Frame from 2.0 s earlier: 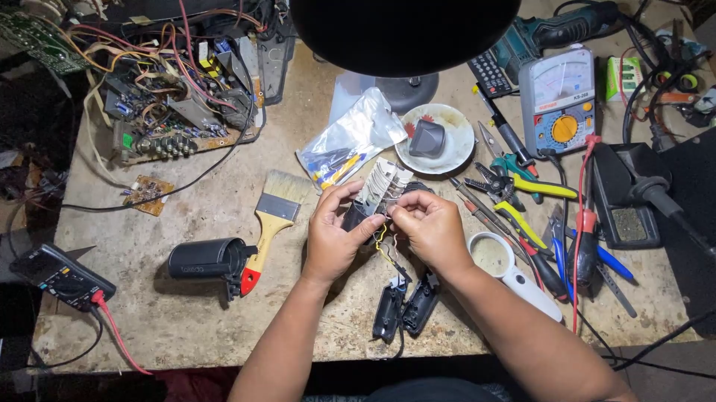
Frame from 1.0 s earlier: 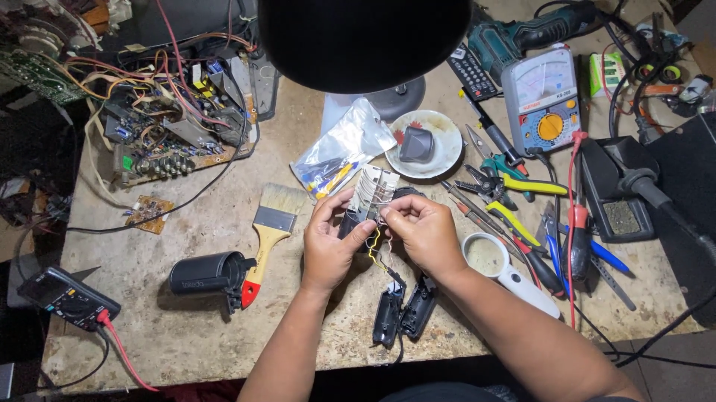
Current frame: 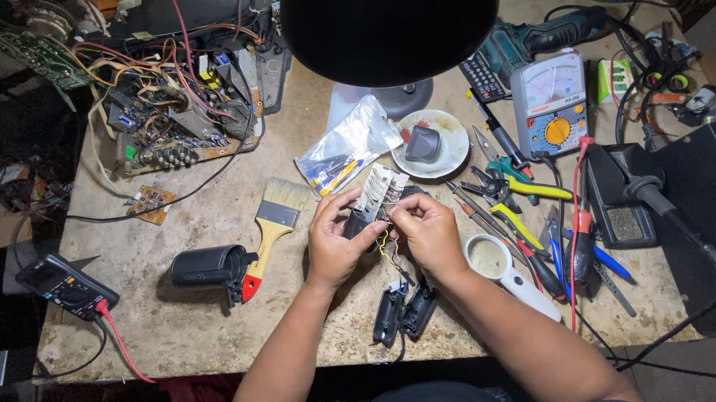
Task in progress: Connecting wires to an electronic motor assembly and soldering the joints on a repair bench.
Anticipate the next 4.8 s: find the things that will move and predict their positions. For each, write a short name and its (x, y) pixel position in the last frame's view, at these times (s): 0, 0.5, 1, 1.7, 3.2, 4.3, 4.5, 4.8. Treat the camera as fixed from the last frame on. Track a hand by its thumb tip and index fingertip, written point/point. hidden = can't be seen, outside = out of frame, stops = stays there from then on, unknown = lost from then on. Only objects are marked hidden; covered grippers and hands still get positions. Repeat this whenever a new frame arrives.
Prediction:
left hand: (384, 224)/(356, 187) (381, 221)/(355, 188) (380, 222)/(354, 187) (386, 227)/(357, 189) (372, 215)/(354, 184) stops

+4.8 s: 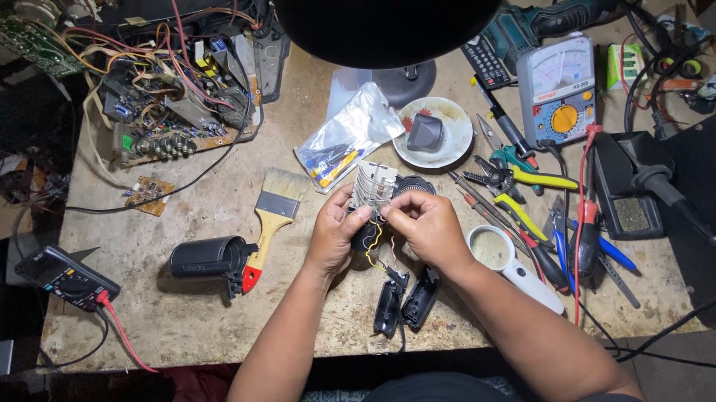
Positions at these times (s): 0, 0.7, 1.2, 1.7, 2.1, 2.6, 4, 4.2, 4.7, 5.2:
left hand: (369, 206)/(365, 182) (361, 203)/(376, 181) (364, 200)/(369, 177) (364, 201)/(359, 175) (364, 201)/(357, 177) (366, 202)/(357, 178) (363, 198)/(357, 177) (363, 197)/(360, 179) (361, 195)/(359, 177) (346, 201)/(356, 171)

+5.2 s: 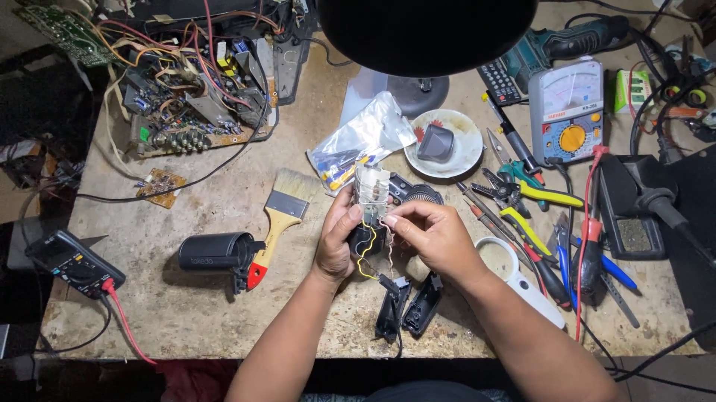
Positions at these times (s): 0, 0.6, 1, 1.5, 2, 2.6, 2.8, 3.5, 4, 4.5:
white heater coil and black motor assembly with wires: (370, 210) (370, 214) (368, 218) (353, 219) (351, 221) (349, 223) (350, 223) (349, 224) (349, 223) (367, 221)
left hand: (357, 205)/(368, 177) (378, 217)/(373, 184) (380, 214)/(372, 192) (338, 219)/(373, 184) (333, 224)/(377, 187) (331, 226)/(376, 187) (331, 226)/(376, 186) (332, 227)/(377, 188) (331, 228)/(378, 188) (370, 225)/(368, 187)

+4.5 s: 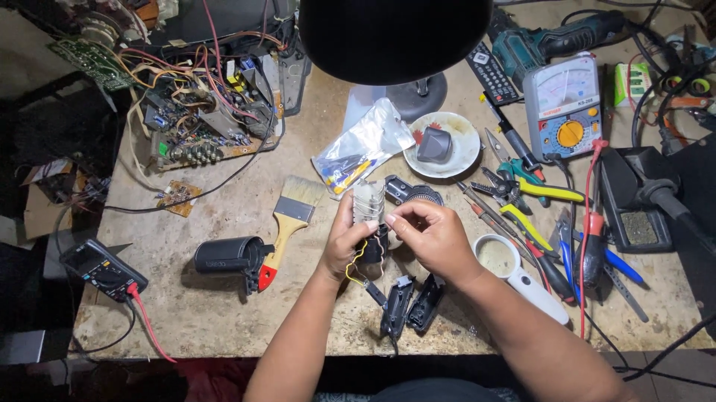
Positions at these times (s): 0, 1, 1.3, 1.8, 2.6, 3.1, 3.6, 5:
left hand: (372, 224)/(370, 188) (375, 226)/(356, 188) (382, 226)/(357, 186) (382, 224)/(358, 185) (349, 198)/(360, 189) (354, 202)/(356, 190) (367, 213)/(369, 189) (368, 235)/(364, 198)

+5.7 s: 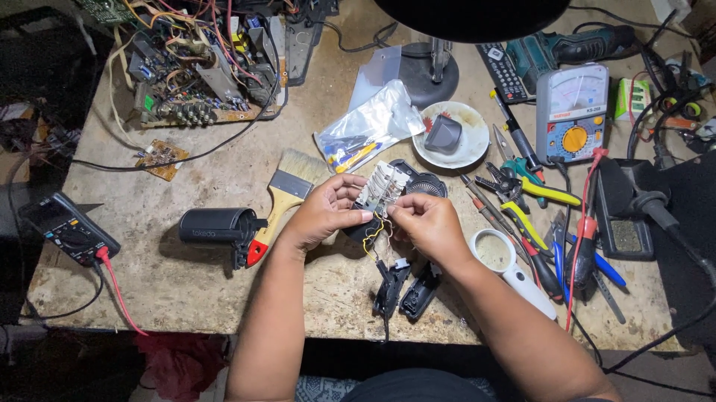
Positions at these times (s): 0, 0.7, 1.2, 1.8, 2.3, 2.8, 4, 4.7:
left hand: (370, 218)/(366, 182) (362, 211)/(361, 179) (364, 211)/(363, 180) (364, 212)/(363, 179) (363, 214)/(364, 180) (375, 228)/(371, 184) stops

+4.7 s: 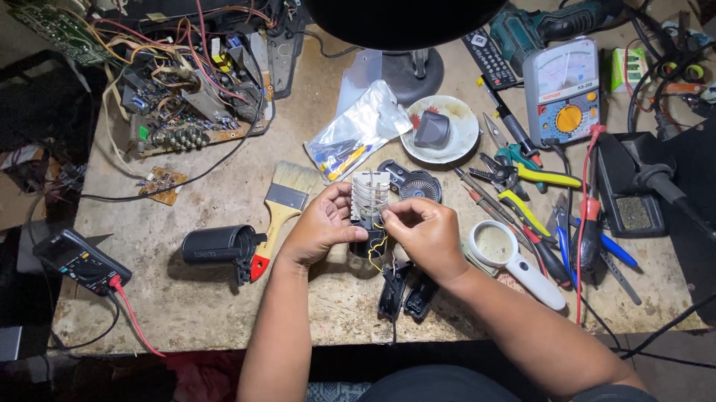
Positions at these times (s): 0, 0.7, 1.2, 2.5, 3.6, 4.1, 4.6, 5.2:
left hand: (371, 236)/(363, 190) (374, 240)/(365, 191) (374, 240)/(365, 192) (367, 228)/(358, 187) (368, 226)/(362, 193) (371, 227)/(364, 194) (370, 226)/(360, 196) (388, 259)/(374, 232)

